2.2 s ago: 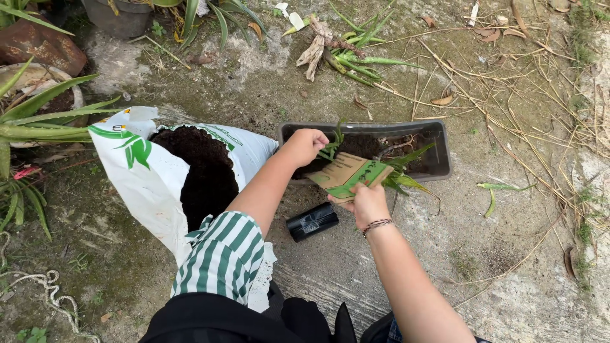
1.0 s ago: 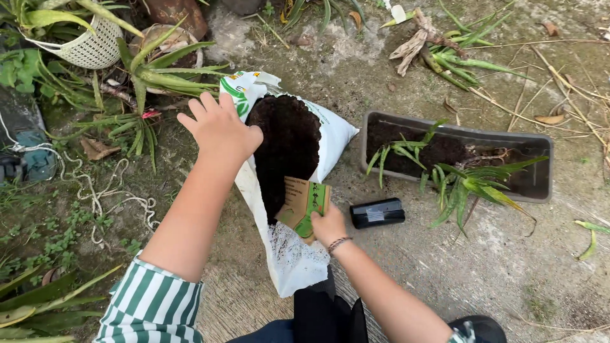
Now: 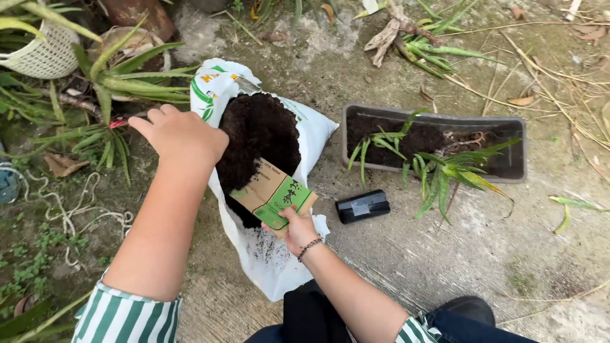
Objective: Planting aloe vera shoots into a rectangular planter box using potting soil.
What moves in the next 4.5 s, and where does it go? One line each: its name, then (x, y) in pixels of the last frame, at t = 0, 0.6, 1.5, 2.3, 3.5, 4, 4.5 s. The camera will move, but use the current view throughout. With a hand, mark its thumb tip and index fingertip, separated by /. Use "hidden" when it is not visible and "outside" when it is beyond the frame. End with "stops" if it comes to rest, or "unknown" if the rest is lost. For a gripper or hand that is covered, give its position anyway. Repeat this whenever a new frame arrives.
brown and green cardboard piece: (273, 195) (314, 198) (558, 155) (536, 141) (484, 131) (464, 135) (483, 140)
white potting soil bag: (262, 167) (273, 180) (257, 146) stops
left hand: (211, 138)/(184, 125) (237, 105)/(216, 77) (406, 198)/(422, 180) (420, 171)/(429, 164) (452, 198)/(439, 188) (429, 190)/(423, 182) (414, 155)/(425, 152)
right hand: (284, 213)/(283, 204) (333, 219)/(326, 212) (566, 186)/(562, 179) (553, 165)/(550, 160) (523, 128)/(518, 125) (487, 138)/(484, 131) (499, 148)/(503, 136)

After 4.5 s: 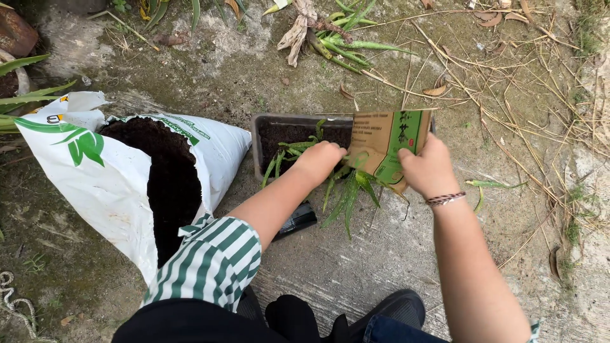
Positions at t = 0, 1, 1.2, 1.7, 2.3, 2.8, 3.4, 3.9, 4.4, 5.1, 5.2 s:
brown and green cardboard piece: (386, 145) (371, 172) (368, 176) (383, 165) (365, 162) (398, 161) (370, 188) (382, 187) (382, 185) (455, 190) (457, 172)
medium aloe shoot with yellowed leaf: (355, 183) (344, 204) (342, 207) (345, 200) (344, 198) (350, 188) (334, 217) (338, 216) (338, 206) (351, 184) (359, 181)
left hand: (330, 162)/(341, 158) (336, 135)/(347, 127) (336, 135)/(348, 127) (331, 138)/(348, 126) (337, 134)/(349, 120) (343, 129)/(351, 120) (353, 134)/(360, 125) (369, 133)/(370, 130) (360, 131)/(362, 125) (331, 182)/(311, 203) (329, 185)/(322, 202)
right hand: (400, 152)/(404, 140) (381, 178)/(375, 174) (374, 184)/(368, 178) (387, 175)/(388, 164) (373, 168)/(375, 159) (409, 175)/(405, 168) (388, 203)/(383, 195) (407, 198)/(401, 192) (402, 197)/(400, 191) (482, 211)/(474, 205) (475, 193)/(470, 185)

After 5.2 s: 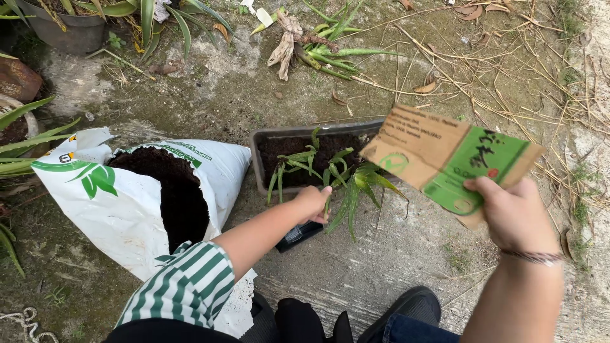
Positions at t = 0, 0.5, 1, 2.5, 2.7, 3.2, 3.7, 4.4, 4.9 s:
brown and green cardboard piece: (448, 162) (334, 141) (342, 154) (403, 107) (480, 121) (534, 152) (463, 97) (441, 132) (441, 132)
large aloe shoot with thick stem: (329, 51) (329, 51) (329, 51) (329, 51) (329, 51) (329, 51) (329, 51) (329, 51) (305, 45)
medium aloe shoot with yellowed leaf: (358, 181) (345, 187) (347, 194) (358, 173) (358, 173) (358, 173) (356, 161) (341, 178) (341, 178)
left hand: (330, 189)/(325, 206) (344, 193)/(345, 197) (338, 199)/(341, 201) (331, 186)/(319, 191) (329, 178)/(309, 184) (351, 170)/(341, 164) (359, 182)/(353, 175) (294, 102)/(291, 95) (220, 145)/(217, 139)
right hand: (467, 180)/(462, 173) (347, 162)/(345, 148) (347, 162)/(350, 155) (434, 119)/(432, 110) (505, 137)/(509, 135) (543, 166)/(544, 165) (478, 112)/(479, 109) (383, 96)/(396, 83) (300, 67)/(298, 61)

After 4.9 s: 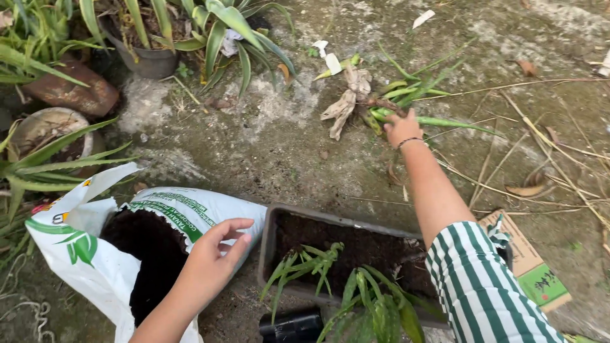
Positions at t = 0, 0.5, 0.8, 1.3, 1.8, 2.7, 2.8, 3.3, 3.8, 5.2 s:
large aloe shoot with thick stem: (400, 100) (406, 124) (490, 143) outside outside outside outside (493, 270) (464, 268) (464, 258)
dried beige aloe leaves: (345, 101) (344, 122) (409, 118) (567, 201) (487, 179) (367, 64) stops
left hand: (251, 237)/(254, 223) (306, 212)/(311, 200) (366, 177)/(366, 167) (532, 272)/(499, 232) (528, 254)/(512, 252) outside/(587, 298) (565, 327)/(574, 273) (453, 266)/(447, 254) (418, 258)/(428, 258) (415, 256)/(422, 242)
right hand: (387, 126)/(387, 116) (405, 131)/(396, 135) (484, 177)/(478, 166) outside outside outside outside (499, 294)/(488, 270) (471, 290)/(475, 271) (466, 274)/(470, 261)

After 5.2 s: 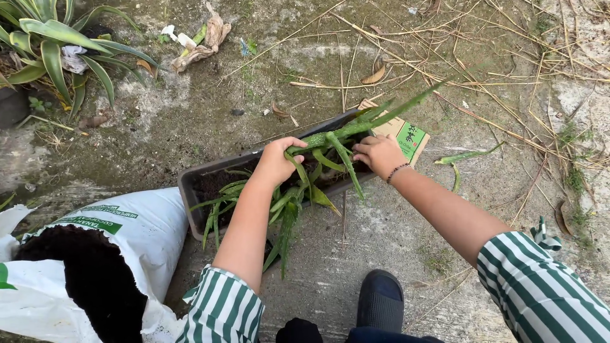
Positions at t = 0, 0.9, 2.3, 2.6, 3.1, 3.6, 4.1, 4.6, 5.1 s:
brown and green cardboard piece: (400, 134) (400, 134) (400, 134) (400, 134) (400, 134) (400, 134) (392, 127) (451, 108) (378, 48)
large aloe shoot with thick stem: (334, 141) (335, 142) (342, 131) stops
left hand: (305, 160)/(305, 148) (309, 147)/(307, 136) (282, 130)/(288, 89) (279, 127)/(285, 89) (281, 126)/(287, 92) (282, 123)/(292, 90) (268, 126)/(274, 97) (240, 123)/(246, 95) (52, 183)/(36, 146)
right hand: (355, 158)/(356, 149) (353, 164)/(355, 149) (398, 150)/(411, 168) (402, 150)/(413, 159) (388, 153)/(410, 161) (385, 138)/(417, 137) (391, 145)/(430, 124) (471, 113)/(475, 108) (377, 121)/(377, 114)

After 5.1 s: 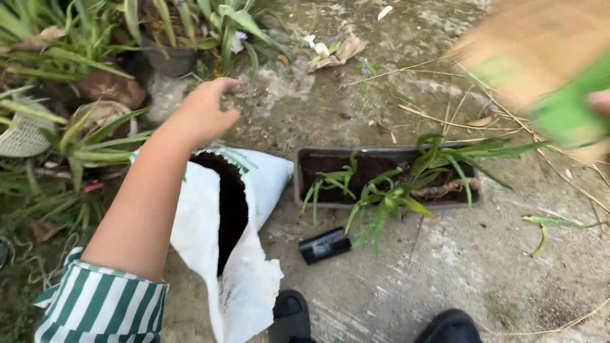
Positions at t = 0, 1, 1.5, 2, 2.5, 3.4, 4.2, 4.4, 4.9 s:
brown and green cardboard piece: (534, 76) (236, 200) (243, 252) (237, 256) (226, 229) (228, 215) (256, 245) (281, 252) (488, 258)
white potting soil bag: (224, 219) (217, 229) (208, 227) (200, 237) (203, 229) (203, 227) (213, 237) (225, 240) (222, 235)
left hand: (234, 111)/(232, 82) (175, 150)/(158, 181) (174, 156)/(149, 179) (148, 206)/(138, 207) (149, 183)/(153, 187) (150, 187)/(156, 183) (168, 191)/(151, 187) (179, 185)/(160, 170) (263, 152)/(248, 132)
right hand: (515, 129)/(511, 126) (257, 198)/(246, 180) (258, 252)/(261, 246) (248, 265)/(254, 255) (243, 238)/(246, 231) (243, 223)/(243, 219) (272, 251)/(270, 244) (296, 259)/(294, 251) (487, 271)/(486, 257)

